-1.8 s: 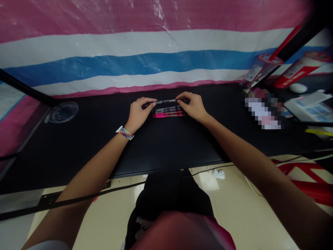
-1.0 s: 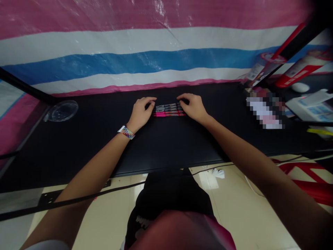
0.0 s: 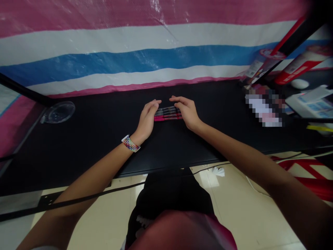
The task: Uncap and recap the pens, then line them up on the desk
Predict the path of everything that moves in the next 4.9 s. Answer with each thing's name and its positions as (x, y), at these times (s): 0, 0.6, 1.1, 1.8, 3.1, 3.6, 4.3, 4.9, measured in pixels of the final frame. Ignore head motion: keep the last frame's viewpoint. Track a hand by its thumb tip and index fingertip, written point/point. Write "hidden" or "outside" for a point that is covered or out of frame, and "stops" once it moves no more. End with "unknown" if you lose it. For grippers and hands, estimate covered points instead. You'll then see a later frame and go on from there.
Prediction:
pink gel pen: (168, 119) (165, 119) (166, 123) (166, 105) (166, 98) (166, 101) (164, 98) (166, 94)
left hand: (157, 103)/(162, 102) (150, 98)/(152, 101) (153, 100)/(155, 102) (159, 103)/(160, 103) (153, 96)/(151, 101) (153, 97)/(151, 102) (156, 101)/(150, 99) (149, 100)/(149, 96)
right hand: (175, 105)/(169, 101) (165, 118)/(162, 121) (163, 124)/(162, 125) (170, 100)/(170, 104) (172, 97)/(172, 94) (173, 97)/(173, 94) (175, 96)/(175, 94) (182, 95)/(181, 91)

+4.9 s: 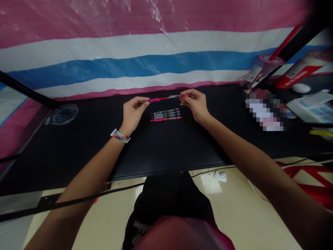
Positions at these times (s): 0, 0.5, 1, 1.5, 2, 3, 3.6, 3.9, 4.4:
left hand: (150, 103)/(150, 100) (154, 106)/(153, 104) (156, 105)/(151, 100) (159, 109)/(152, 94) (157, 107)/(156, 105) (154, 103)/(154, 101) stops
right hand: (182, 98)/(181, 95) (176, 103)/(175, 99) (175, 102)/(174, 99) (174, 103)/(174, 100) (174, 104)/(174, 100) (180, 92)/(172, 96) (181, 93)/(173, 92) stops

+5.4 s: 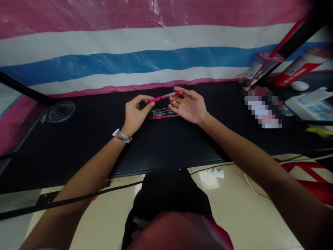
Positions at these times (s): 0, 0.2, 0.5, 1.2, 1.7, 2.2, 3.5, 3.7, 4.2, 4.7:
pink gel pen: (165, 97) (165, 96) (165, 96) (165, 104) (165, 107) stops
pink gel pen: (164, 117) (164, 117) (164, 117) (164, 117) (164, 117) (164, 117) (162, 118) (163, 124) (163, 110) (160, 103)
left hand: (156, 102)/(154, 101) (155, 103)/(154, 100) (155, 102)/(153, 100) (155, 107)/(155, 104) (153, 108)/(155, 106) (151, 102)/(154, 99) (151, 99)/(155, 102) (150, 99)/(155, 102) (164, 109)/(163, 109) (156, 104)/(156, 103)
right hand: (183, 86)/(175, 89) (184, 86)/(175, 88) (183, 86)/(174, 88) (177, 106)/(172, 105) (177, 105)/(172, 107) (180, 97)/(175, 95) (165, 118)/(165, 121) (164, 124)/(164, 124) (165, 112)/(163, 112) (171, 100)/(173, 100)

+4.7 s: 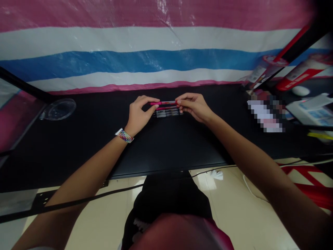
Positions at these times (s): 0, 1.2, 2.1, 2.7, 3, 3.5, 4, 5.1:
pink gel pen: (165, 103) (166, 98) (167, 93) (167, 94) (167, 94) (166, 98) stops
left hand: (160, 104)/(160, 102) (154, 99)/(152, 98) (147, 97)/(147, 94) (148, 98)/(147, 95) (148, 98)/(147, 95) (152, 100)/(151, 98) (151, 97)/(150, 105) (157, 102)/(154, 96)
right hand: (175, 101)/(177, 101) (177, 98)/(179, 97) (186, 95)/(187, 92) (186, 95)/(188, 91) (186, 94)/(188, 91) (179, 100)/(179, 96) stops

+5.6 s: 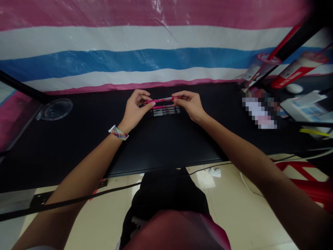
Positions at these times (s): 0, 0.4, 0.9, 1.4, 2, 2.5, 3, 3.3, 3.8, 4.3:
left hand: (156, 103)/(151, 99) (155, 104)/(152, 102) (154, 102)/(151, 99) (157, 102)/(152, 99) (156, 101)/(152, 98) (155, 101)/(152, 99) (155, 101)/(152, 99) (154, 101)/(152, 99) (154, 101)/(155, 99) (152, 105)/(157, 103)
right hand: (173, 100)/(172, 97) (172, 100)/(172, 97) (180, 90)/(169, 91) (180, 87)/(173, 91) (182, 87)/(174, 91) (182, 88)/(172, 92) (183, 87)/(172, 90) (182, 88)/(171, 90) (174, 96)/(173, 95) (178, 103)/(171, 103)

